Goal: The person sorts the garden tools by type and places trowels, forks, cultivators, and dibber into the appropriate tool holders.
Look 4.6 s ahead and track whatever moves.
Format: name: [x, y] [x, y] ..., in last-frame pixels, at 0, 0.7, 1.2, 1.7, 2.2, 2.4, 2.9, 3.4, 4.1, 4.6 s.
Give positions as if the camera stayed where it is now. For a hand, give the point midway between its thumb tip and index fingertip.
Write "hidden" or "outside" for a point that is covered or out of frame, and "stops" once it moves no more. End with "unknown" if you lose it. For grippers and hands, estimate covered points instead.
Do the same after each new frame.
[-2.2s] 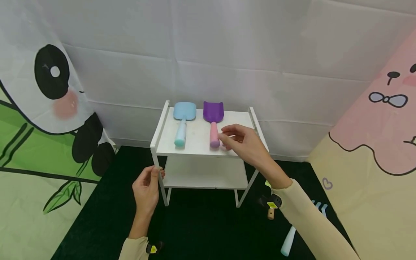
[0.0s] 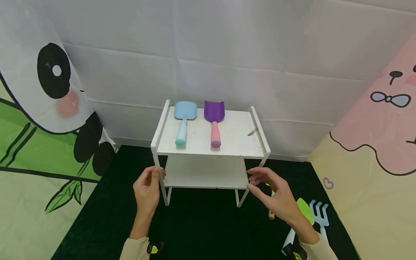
right hand: [244, 179] [252, 187] [257, 192] [261, 192] [265, 192] [266, 194] [267, 196] [267, 200] [267, 203] [268, 205]

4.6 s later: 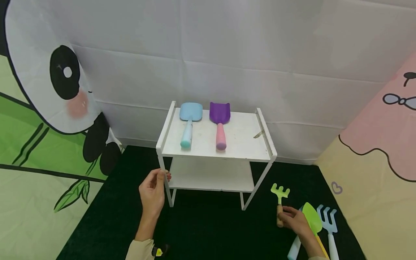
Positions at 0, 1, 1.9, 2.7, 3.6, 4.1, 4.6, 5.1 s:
small green rake with wooden handle: [280, 205] [280, 212] [282, 218] [279, 224] [265, 222] [253, 218] [243, 211] [233, 204]
right hand: [274, 209] [273, 217] [274, 223] [272, 229] [258, 228] [248, 224] [239, 218] [230, 211]

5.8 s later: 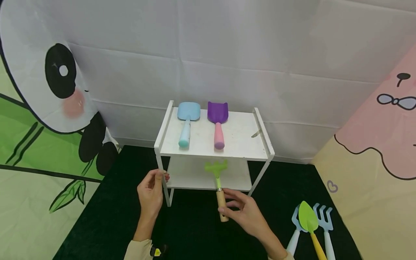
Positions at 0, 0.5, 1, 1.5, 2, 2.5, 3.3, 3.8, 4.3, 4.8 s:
small green rake with wooden handle: [220, 189] [211, 181] [204, 173] [197, 170] [193, 167] [189, 164] [184, 163] stops
right hand: [215, 198] [206, 188] [198, 180] [191, 173] [187, 169] [184, 165] [179, 163] [183, 160] [189, 165] [193, 169]

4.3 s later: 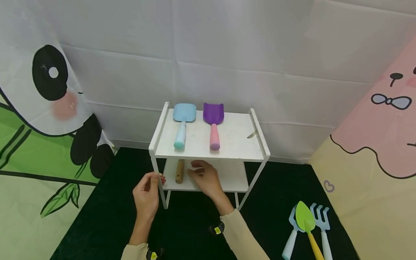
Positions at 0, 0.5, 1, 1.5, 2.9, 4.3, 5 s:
right hand: [184, 167] [189, 171] [195, 175] [203, 183] [232, 201] [269, 215] [289, 224]

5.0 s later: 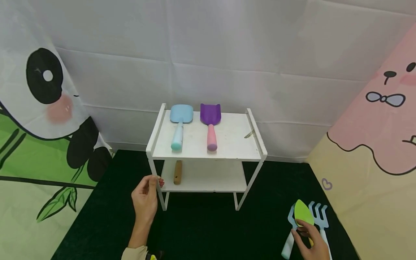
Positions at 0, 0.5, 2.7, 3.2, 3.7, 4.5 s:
green trowel with yellow handle: [307, 230] [307, 230] hidden hidden [298, 238] [293, 227]
right hand: [288, 223] [300, 233] unknown

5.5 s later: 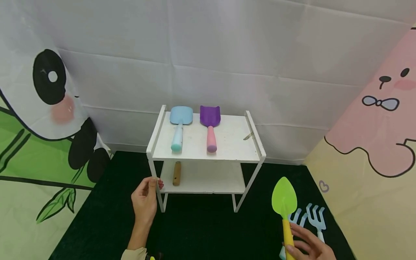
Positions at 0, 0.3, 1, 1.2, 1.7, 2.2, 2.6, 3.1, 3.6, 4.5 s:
green trowel with yellow handle: [285, 220] [282, 216] [272, 208] [268, 205] [260, 196] [252, 184] [250, 172] [247, 160] [244, 152] [241, 140]
right hand: [281, 230] [279, 229] [270, 223] [267, 221] [259, 212] [251, 198] [251, 186] [247, 174] [244, 164] [239, 148]

